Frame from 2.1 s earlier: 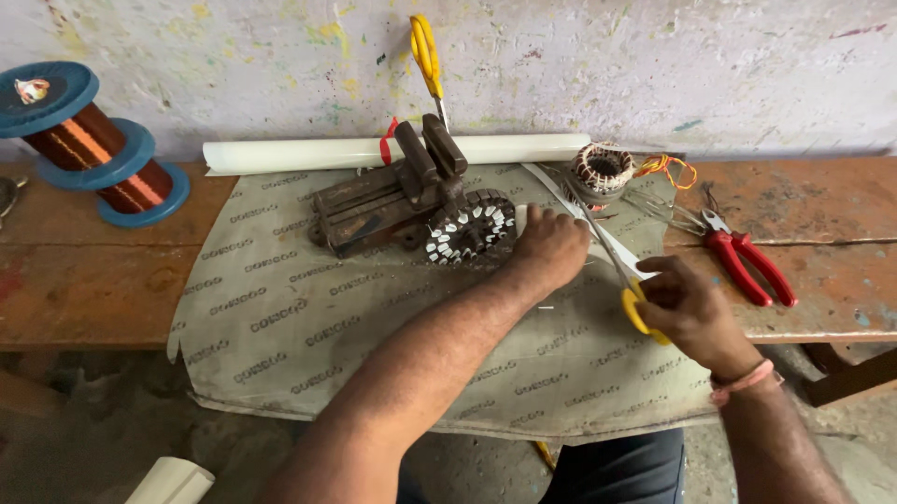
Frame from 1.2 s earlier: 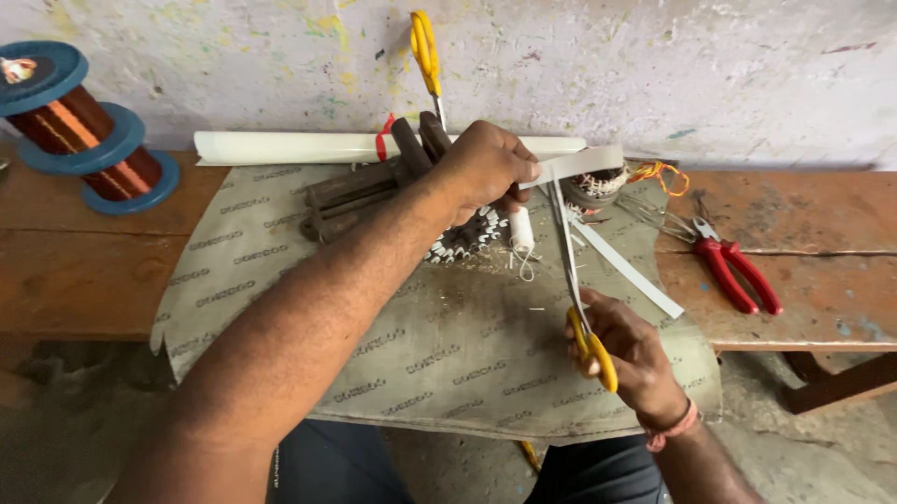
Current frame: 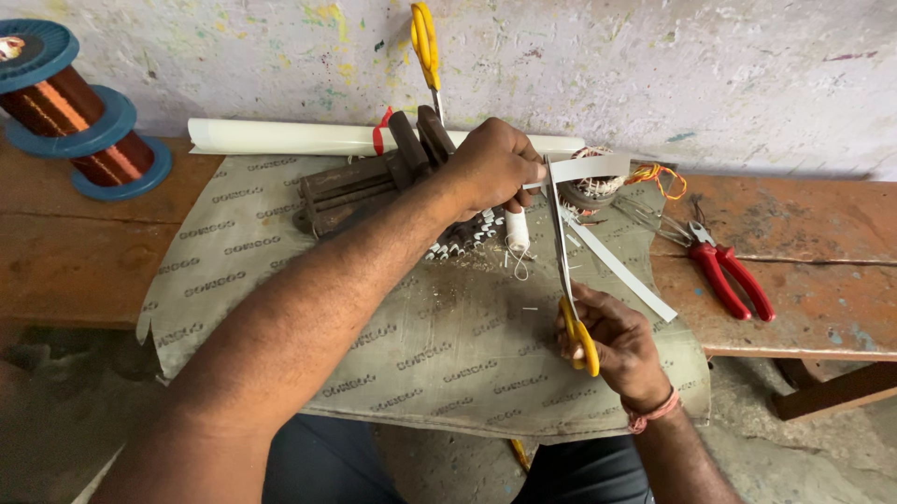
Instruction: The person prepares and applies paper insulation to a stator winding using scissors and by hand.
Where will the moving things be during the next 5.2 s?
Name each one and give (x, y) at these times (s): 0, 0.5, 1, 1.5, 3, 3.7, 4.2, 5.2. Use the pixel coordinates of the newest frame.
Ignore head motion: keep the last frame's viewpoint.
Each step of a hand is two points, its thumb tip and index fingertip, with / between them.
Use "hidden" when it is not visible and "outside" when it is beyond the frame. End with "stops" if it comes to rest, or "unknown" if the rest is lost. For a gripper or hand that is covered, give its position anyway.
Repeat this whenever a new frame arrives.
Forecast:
large yellow-handled scissors: (566, 283) (567, 285) (569, 305) (589, 280) (596, 279) (517, 312) (505, 321) (523, 322)
short white paper strip: (583, 169) (576, 167) (577, 197) (566, 240) stops
small white paper piece: hidden hidden hidden (490, 279) (436, 217) (466, 214) stops
left hand: (542, 170)/(538, 180) (542, 174)/(536, 185) (539, 193)/(535, 206) (492, 281)/(489, 275) (439, 211)/(440, 201) (468, 218)/(467, 204) (473, 214)/(470, 204) (466, 209)/(473, 187)
right hand: (575, 347)/(571, 289) (576, 349)/(573, 292) (582, 372)/(579, 317) (602, 307)/(601, 290) (613, 319)/(618, 297) (532, 402)/(526, 320) (513, 395)/(512, 325) (542, 409)/(528, 321)

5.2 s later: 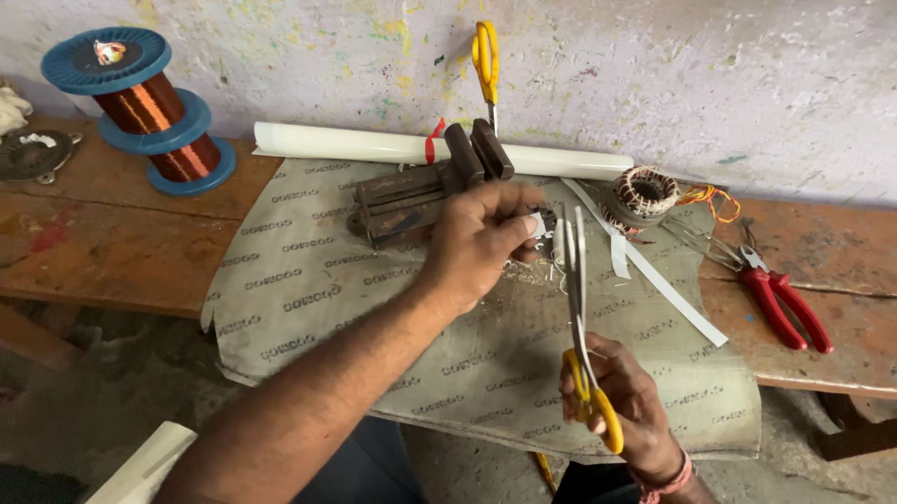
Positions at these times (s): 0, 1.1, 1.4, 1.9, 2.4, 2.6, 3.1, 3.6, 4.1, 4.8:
large yellow-handled scissors: (579, 333) (564, 333) (596, 336) (625, 300) stops
small white paper piece: (535, 225) (532, 233) (523, 235) (469, 246) (484, 247) (490, 247) (507, 248) hidden hidden hidden
left hand: (530, 219)/(537, 199) (530, 233)/(529, 200) (519, 235)/(515, 211) (465, 242)/(467, 238) (489, 285)/(486, 280) (485, 284)/(482, 282) (464, 245)/(464, 245) (447, 236)/(446, 240) stops
right hand: (596, 421)/(581, 333) (579, 412)/(573, 345) (601, 393)/(594, 339) (632, 342)/(642, 332) (493, 307)/(484, 275) (488, 307)/(483, 276) (500, 260)/(507, 244) (495, 233)/(500, 226) (498, 226)/(506, 227) (488, 233)/(505, 228)

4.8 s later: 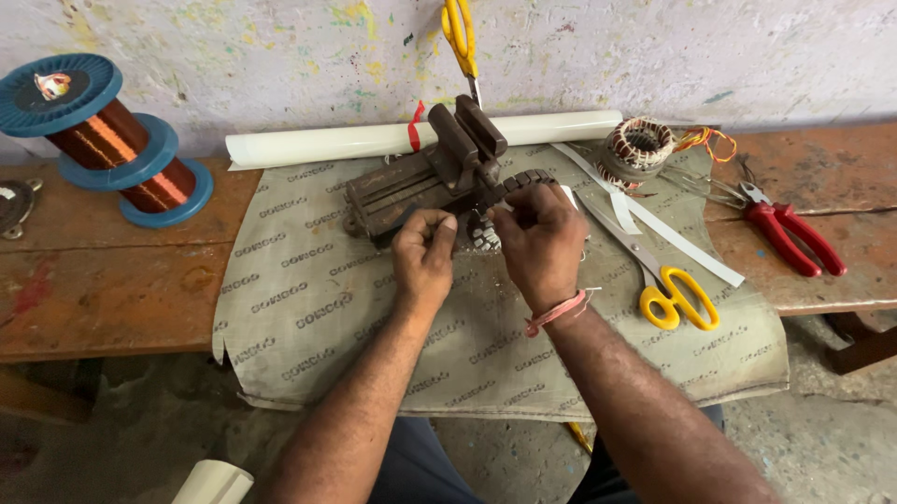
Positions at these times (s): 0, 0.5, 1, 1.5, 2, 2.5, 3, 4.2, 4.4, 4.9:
left hand: (451, 221)/(453, 225) (453, 221)/(455, 226) (454, 221)/(456, 227) (454, 222)/(456, 228) (454, 222)/(456, 228) (453, 222)/(455, 228) (472, 204)/(471, 187) (498, 189)/(495, 187) stops

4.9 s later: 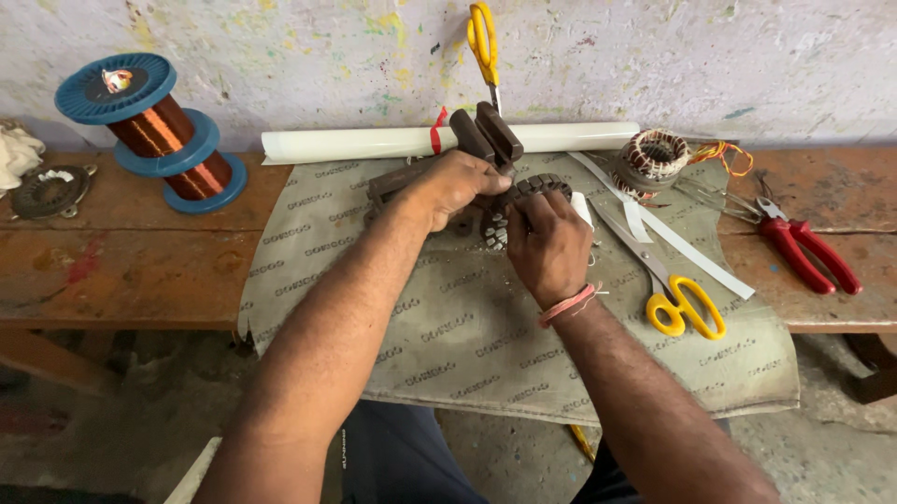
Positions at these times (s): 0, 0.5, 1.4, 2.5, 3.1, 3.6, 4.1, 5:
large yellow-handled scissors: (656, 267) (656, 267) (656, 267) (656, 267) (656, 267) (656, 267) (656, 267) (680, 297)
short white paper strip: (636, 221) (636, 221) (636, 221) (636, 221) (636, 221) (639, 218) (589, 288) (542, 176)
left hand: (507, 183)/(507, 187) (510, 182)/(513, 170) (497, 208)/(488, 190) (499, 209)/(490, 191) (500, 263)/(503, 251) (515, 268)/(513, 269) (573, 297)/(575, 289) (518, 188)/(518, 186)
right hand: (512, 207)/(519, 209) (512, 205)/(519, 208) (537, 193)/(534, 155) (512, 204)/(506, 181) (641, 216)/(653, 209) (651, 243)/(629, 229) (603, 284)/(607, 265) (676, 351)/(661, 300)

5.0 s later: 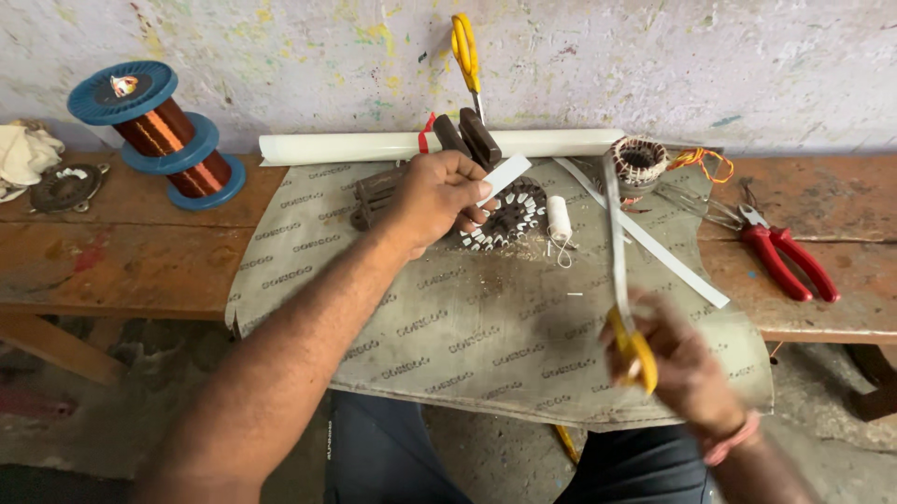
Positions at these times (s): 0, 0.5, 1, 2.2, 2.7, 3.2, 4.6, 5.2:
large yellow-handled scissors: (621, 291) (550, 304) (554, 297) (584, 306) (563, 310) (549, 310) (627, 272) (626, 272)
short white paper strip: (503, 176) (531, 191) (537, 188) (558, 241) stops
small white paper piece: hidden hidden hidden (536, 206) (526, 205) (520, 205) (470, 221) (485, 222)
left hand: (486, 188)/(486, 187) (509, 188)/(506, 199) (515, 187)/(513, 195) (538, 198)/(538, 201) (529, 205)/(524, 196) (519, 204)/(515, 197) (465, 219)/(466, 211) (486, 253)/(481, 251)
right hand: (634, 349)/(624, 299) (574, 366)/(560, 308) (575, 362)/(565, 306) (595, 375)/(584, 320) (581, 384)/(564, 318) (563, 381)/(556, 319) (631, 311)/(639, 300) (490, 267)/(488, 243)

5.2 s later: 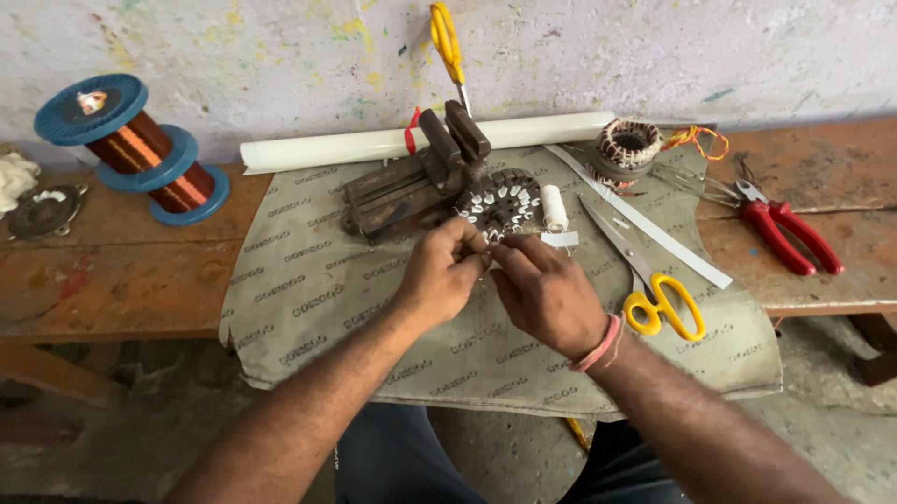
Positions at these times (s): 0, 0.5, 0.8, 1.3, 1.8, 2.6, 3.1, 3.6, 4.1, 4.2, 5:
small white paper piece: (484, 225) (498, 226) (496, 193) hidden hidden hidden hidden hidden hidden hidden hidden
left hand: (487, 256)/(482, 255) (464, 238)/(464, 233) (444, 246)/(445, 244) (444, 251)/(445, 250) (443, 249)/(445, 251) (451, 216)/(451, 216) (474, 188)/(481, 162) (500, 194)/(486, 150) (502, 190)/(497, 166) (502, 189)/(497, 168) (502, 193)/(485, 156)
right hand: (493, 272)/(489, 248) (497, 236)/(498, 221) (499, 200)/(502, 193) (502, 189)/(501, 187) (491, 193)/(497, 192) (484, 199)/(496, 198) (494, 194)/(492, 189) (526, 222)/(532, 217) (529, 221)/(535, 218) (532, 220)/(536, 218) (523, 230)/(526, 229)

